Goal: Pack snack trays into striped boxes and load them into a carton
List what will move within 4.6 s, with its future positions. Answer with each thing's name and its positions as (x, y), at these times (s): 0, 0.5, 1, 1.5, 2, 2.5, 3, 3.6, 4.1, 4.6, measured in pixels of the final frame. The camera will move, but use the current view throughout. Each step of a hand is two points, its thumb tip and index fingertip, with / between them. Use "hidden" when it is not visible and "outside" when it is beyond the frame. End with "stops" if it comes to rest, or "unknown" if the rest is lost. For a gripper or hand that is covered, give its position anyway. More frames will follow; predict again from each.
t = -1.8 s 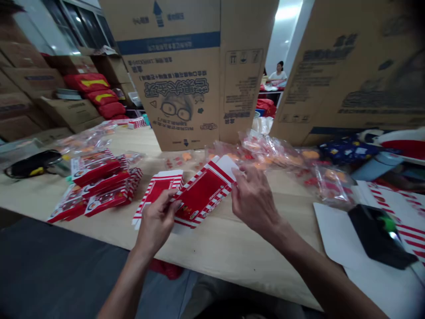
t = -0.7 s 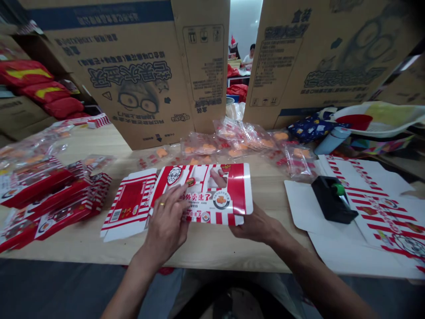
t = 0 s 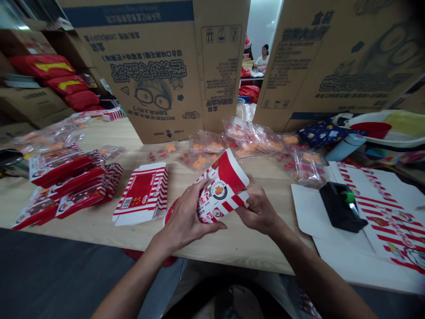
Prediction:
red and white striped snack box: (211, 193) (217, 211) (208, 182) (232, 176) (174, 187) (178, 208) (215, 206) (221, 201) (238, 201) (231, 207)
stack of flat striped boxes: (141, 193) (141, 193) (144, 198) (182, 204) (159, 202) (137, 200) stops
left hand: (224, 229)/(210, 180) (224, 234)/(222, 208) (140, 184)/(139, 192) (185, 195)/(180, 180) unknown
right hand: (234, 203)/(227, 212) (239, 217)/(211, 196) (217, 188)/(217, 190) (242, 185)/(239, 183) (183, 197)/(181, 197) (214, 204)/(200, 191) (239, 199)/(233, 190) (254, 177)/(244, 171) (259, 169)/(252, 185) (246, 177)/(246, 171)

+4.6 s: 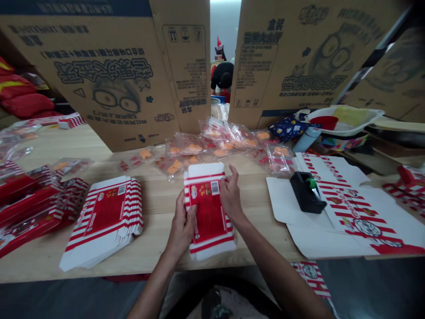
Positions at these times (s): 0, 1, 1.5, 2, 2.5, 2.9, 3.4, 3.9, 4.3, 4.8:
red and white striped snack box: (209, 211) (217, 250) (217, 253) (217, 251) (218, 251) (217, 256) (222, 221) (225, 190) (230, 196) (221, 199)
left hand: (194, 204)/(192, 194) (202, 209)/(203, 206) (203, 218)/(204, 212) (206, 209)/(206, 205) (206, 211)/(205, 208) (199, 224)/(204, 218) unknown
right hand: (222, 178)/(222, 171) (230, 207)/(221, 206) (229, 215)/(218, 213) (228, 209)/(228, 208) (230, 209)/(228, 209) (231, 219)/(231, 223) (282, 195)/(276, 183) (318, 188)/(323, 193) (321, 208)/(328, 213) (226, 197)/(228, 174)

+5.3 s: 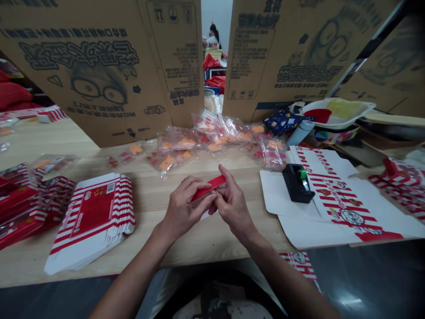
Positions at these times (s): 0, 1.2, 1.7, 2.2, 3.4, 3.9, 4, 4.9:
red and white striped snack box: (209, 193) (178, 208) (185, 239) (189, 248) (197, 252) (202, 255) (201, 255) (196, 262)
clear plastic snack tray: (274, 152) (233, 151) (233, 174) hidden (203, 169) (204, 187) (200, 189) hidden
left hand: (210, 195)/(212, 189) (194, 180)/(194, 182) (180, 197)/(180, 202) (176, 205)/(174, 201) (180, 208)/(184, 203) (177, 210)/(182, 211) (180, 211)/(180, 214) (173, 223)/(176, 205)
right hand: (210, 193)/(219, 167) (245, 150)/(244, 151) (254, 166)/(259, 165) unknown

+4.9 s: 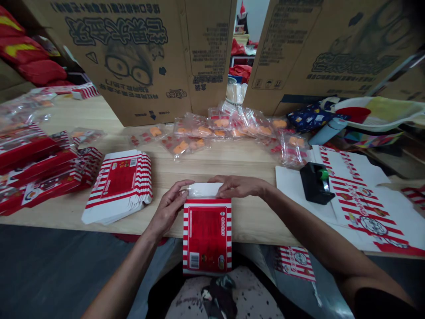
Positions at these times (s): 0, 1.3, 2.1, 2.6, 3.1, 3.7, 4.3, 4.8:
red and white striped snack box: (208, 232) (208, 179) (209, 183) (214, 183) (210, 185) (214, 186) (215, 189) (221, 190)
left hand: (190, 195)/(192, 182) (195, 181)/(176, 169) (191, 185)/(201, 181) (210, 192)/(208, 172) (200, 180)/(198, 172) (196, 186)/(204, 182) (195, 184)/(204, 181) (215, 191)/(227, 186)
right hand: (219, 197)/(219, 203) (235, 181)/(233, 165) (235, 187)/(222, 176) (231, 190)/(219, 179) (229, 180)/(212, 173) (232, 187)/(216, 177) (238, 189)/(220, 181) (241, 190)/(224, 184)

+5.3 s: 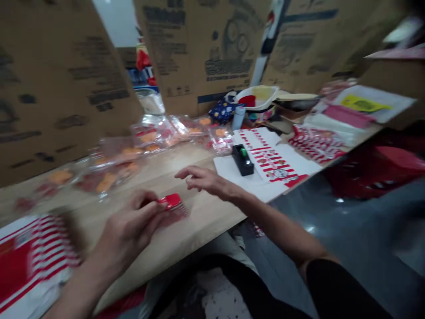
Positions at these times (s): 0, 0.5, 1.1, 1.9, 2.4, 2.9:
red and white striped snack box: (169, 211) (145, 213) (128, 219) (159, 207) (160, 207) (156, 213)
left hand: (161, 215)/(164, 214) (155, 219)/(162, 216) (130, 202)/(133, 195) (153, 196)/(156, 190) (154, 201)/(157, 191) (146, 206)/(150, 205)
right hand: (184, 187)/(175, 183) (161, 206)/(157, 209) (135, 194)/(137, 199) (245, 159)/(247, 163) (244, 160)/(248, 162) (241, 175)/(243, 176)

